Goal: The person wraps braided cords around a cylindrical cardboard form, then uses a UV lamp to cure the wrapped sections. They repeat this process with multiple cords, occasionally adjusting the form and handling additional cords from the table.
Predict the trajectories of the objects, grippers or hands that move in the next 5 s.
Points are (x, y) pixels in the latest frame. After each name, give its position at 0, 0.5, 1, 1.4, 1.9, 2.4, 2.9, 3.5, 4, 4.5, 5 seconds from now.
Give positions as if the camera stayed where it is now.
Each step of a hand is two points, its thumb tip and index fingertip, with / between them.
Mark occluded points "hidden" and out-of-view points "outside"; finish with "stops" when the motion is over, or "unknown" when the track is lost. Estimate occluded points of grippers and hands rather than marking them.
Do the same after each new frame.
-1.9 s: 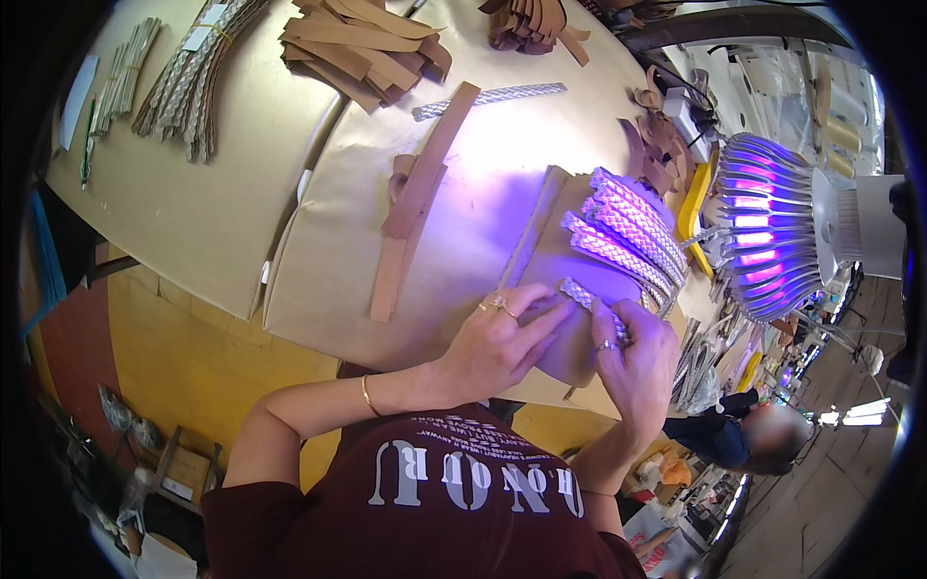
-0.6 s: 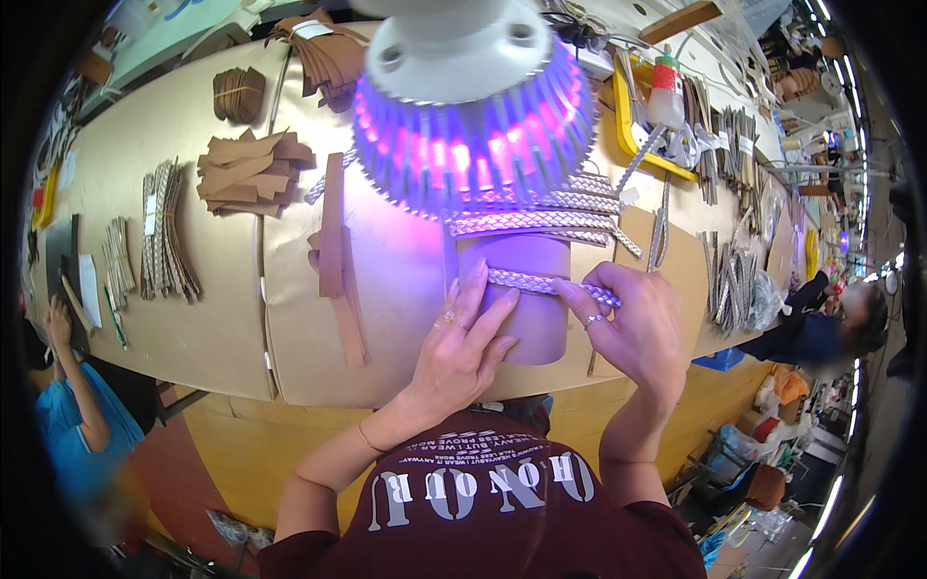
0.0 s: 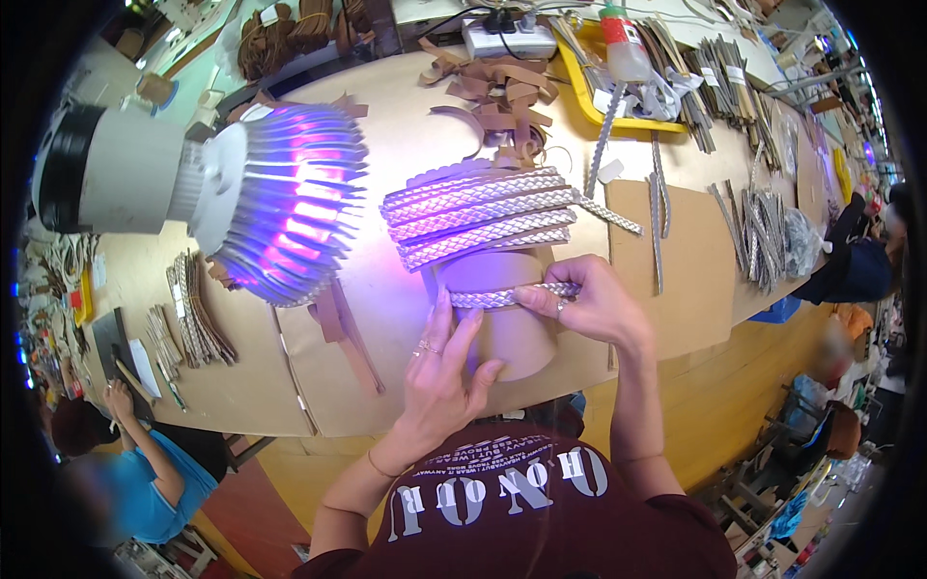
silver braided cord: (514, 297) (504, 297) (519, 297) (515, 296) (518, 297) (511, 298) (504, 295) (492, 249) (483, 230) stops
brown leather strip: (324, 304) (324, 304) (324, 304) (324, 304) (324, 304) (324, 304) (324, 304) (324, 304) (324, 304) (316, 241) (326, 251)
left hand: (499, 359)/(479, 307) (490, 360)/(469, 300) (519, 370)/(499, 307) (526, 371)/(500, 303) (527, 379)/(498, 306) (524, 382)/(494, 311) (528, 378)/(494, 307) (519, 346)/(462, 275) (514, 288)/(466, 219) (327, 243)/(307, 236) (326, 233)/(321, 226)
right hand: (516, 297)/(548, 307) (535, 295)/(552, 309) (528, 293)/(548, 295) (524, 301)/(551, 304) (552, 299)/(571, 306) (540, 294)/(555, 305) (523, 287)/(545, 302) (581, 224)/(576, 228) (669, 316)/(710, 261) outside outside

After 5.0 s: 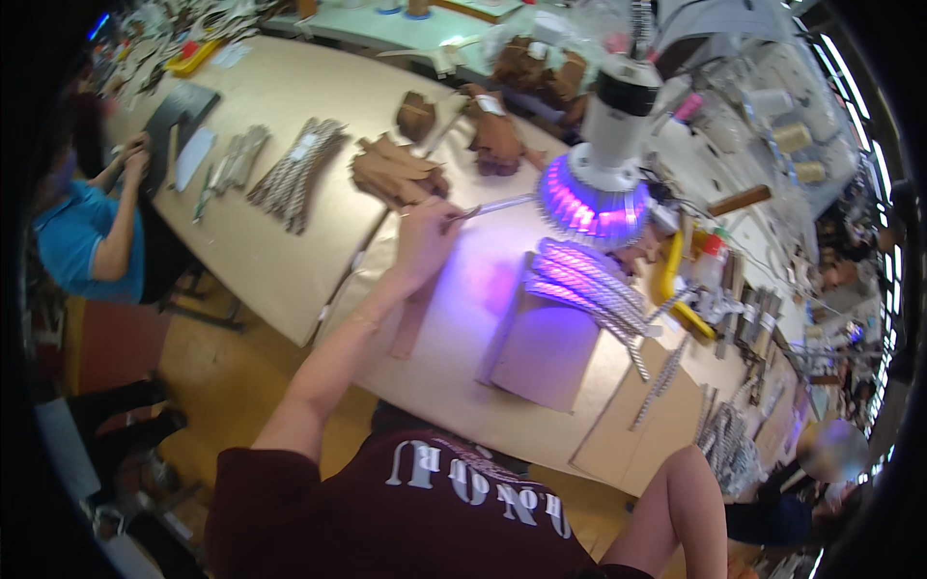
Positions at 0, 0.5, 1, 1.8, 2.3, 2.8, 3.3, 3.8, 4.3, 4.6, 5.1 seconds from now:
silver braided cord: (668, 305) (668, 305) (668, 305) (668, 305) (668, 305) (668, 305) (668, 305) (668, 305) (668, 305) (694, 306) (609, 358)
brown leather strip: (452, 232) (491, 342) (526, 350) (534, 296) (594, 331) (617, 355) (552, 373) (556, 352) stops
brown leather strip: hidden (490, 342) (521, 355) (528, 300) (466, 284) (423, 261) stops
left hand: (461, 221)/(461, 213) (498, 323)/(504, 304) (515, 336)/(524, 335) (518, 312)/(523, 302) (446, 274)/(450, 277) (488, 333)/(498, 304) (538, 347)/(541, 336) (508, 331)/(512, 313) (491, 309)/(494, 302) (471, 299)/(476, 294) (542, 343)/(547, 303)
right hand: outside (517, 334)/(537, 307) (560, 319)/(560, 311) (533, 324)/(543, 305) (614, 334)/(599, 335) (625, 363)/(605, 358) (569, 382)/(581, 358) (590, 365)/(601, 351) (657, 314)/(657, 323) (685, 302)/(684, 304) (617, 354)/(634, 346)

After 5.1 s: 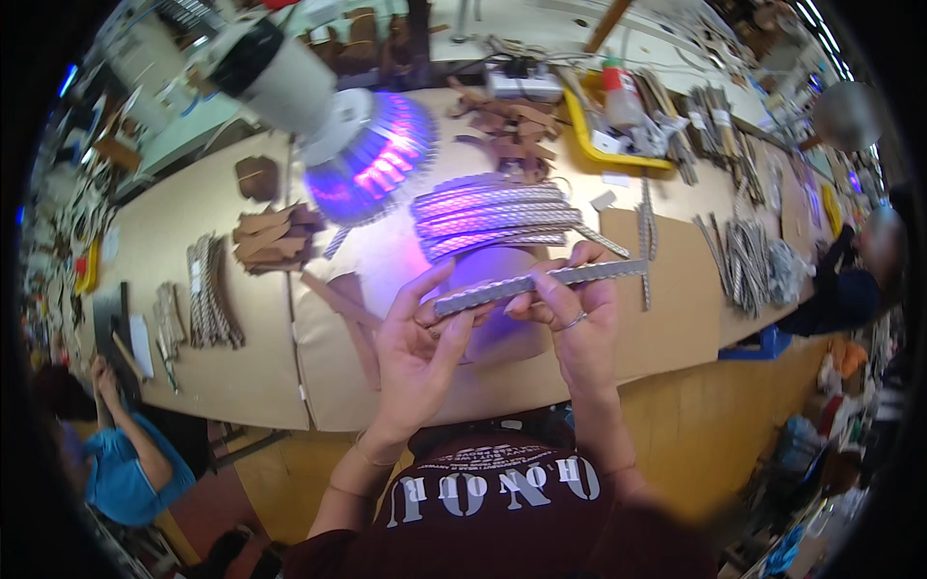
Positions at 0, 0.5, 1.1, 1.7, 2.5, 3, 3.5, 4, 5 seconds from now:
silver braided cord: (540, 284) (448, 250) (474, 238) (470, 234) (516, 285) (480, 301) (482, 299) (495, 297) (524, 298)
left hand: (460, 315)/(447, 267) (356, 274)/(367, 243) (374, 243)/(391, 209) (404, 241)/(383, 196) (494, 364)/(477, 328) (515, 363)/(510, 329) (510, 363)/(510, 329) (522, 362)/(507, 326) (524, 374)/(488, 315)
right hand: (552, 271)/(569, 247) (535, 232)/(521, 218) (593, 215)/(582, 200) (590, 247)/(583, 227) (533, 281)/(537, 257) (503, 295)/(519, 262) (510, 292)/(524, 257) (502, 293)/(521, 260) (530, 294)/(555, 290)

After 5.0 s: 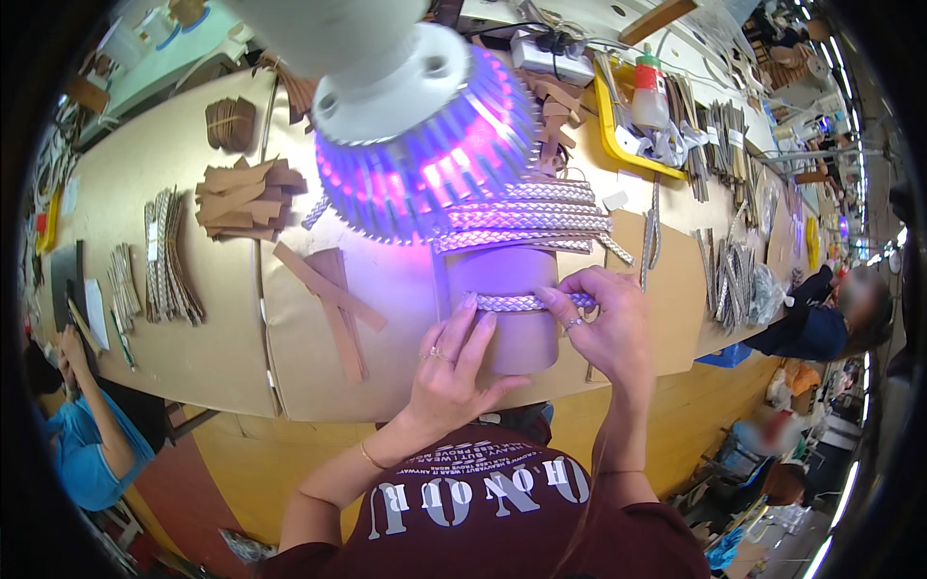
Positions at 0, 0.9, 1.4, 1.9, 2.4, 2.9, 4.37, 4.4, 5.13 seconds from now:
silver braided cord: (533, 301) (509, 301) (500, 305) (518, 289) (529, 220) (536, 214) (514, 215) stops
brown leather strip: (327, 288) (327, 288) (327, 288) (327, 288) (327, 288) (327, 288) (503, 389) (506, 379) (496, 287)
left hand: (518, 377)/(492, 315) (515, 378)/(500, 304) (506, 367)/(495, 304) (492, 335)/(517, 293) (486, 355)/(440, 283) (571, 276)/(529, 177) (463, 396)/(471, 388) (458, 384)/(468, 377) (525, 392)/(503, 332)
right hand: (540, 297)/(565, 295) (537, 280)/(536, 299) (535, 278)/(545, 284) (598, 262)/(558, 270) (623, 211)/(625, 193) (604, 199)/(620, 193) (527, 412)/(524, 385) (533, 397)/(532, 369) (600, 316)/(616, 292)

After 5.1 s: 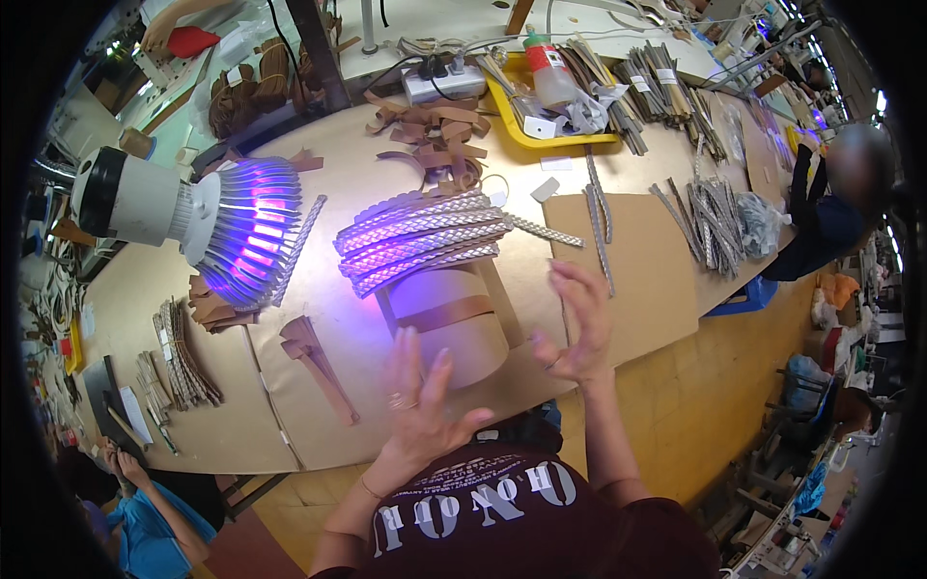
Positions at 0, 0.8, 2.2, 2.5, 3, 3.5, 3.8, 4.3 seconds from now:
silver braided cord: (543, 232) (574, 254) (365, 274) (359, 284) (396, 326) (441, 306) (451, 300) (377, 353)
left hand: (487, 403)/(444, 352) (497, 378)/(474, 335) (281, 301)/(282, 268) (325, 335)/(318, 323) (421, 407)/(420, 383) (495, 386)/(477, 331) (491, 351)/(471, 294) (392, 377)/(387, 309)
right hand: (545, 310)/(546, 282) (586, 261)/(573, 270) (442, 260)/(462, 202) (394, 248)/(426, 175) (365, 272)/(404, 181) (421, 250)/(458, 166) (422, 252)/(466, 153) (383, 351)/(384, 271)

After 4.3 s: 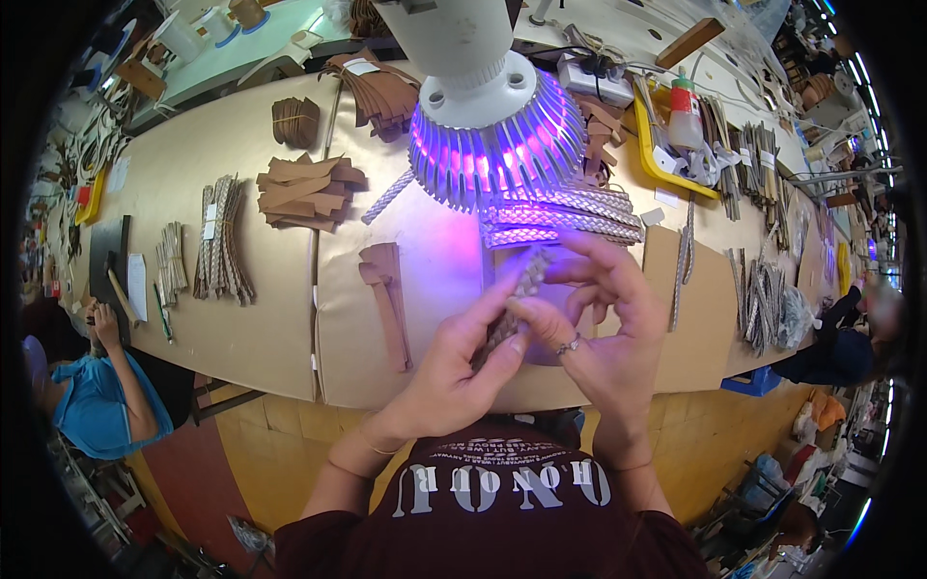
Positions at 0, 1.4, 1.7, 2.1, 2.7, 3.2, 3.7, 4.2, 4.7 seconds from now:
silver braided cord: (513, 308) (532, 369) (530, 369) (528, 373) stops
left hand: (518, 337)/(527, 269) (564, 418)/(569, 369) (563, 418)/(569, 370) (562, 416)/(570, 371) (560, 415)/(570, 373) stops
right hand: (529, 309)/(563, 233) (590, 371)/(597, 362) (592, 370)/(598, 362) (593, 368)/(598, 363) (593, 366)/(601, 363) (585, 379)/(592, 370) (601, 367)/(605, 360) (599, 365)/(604, 362) (585, 384)/(591, 374)

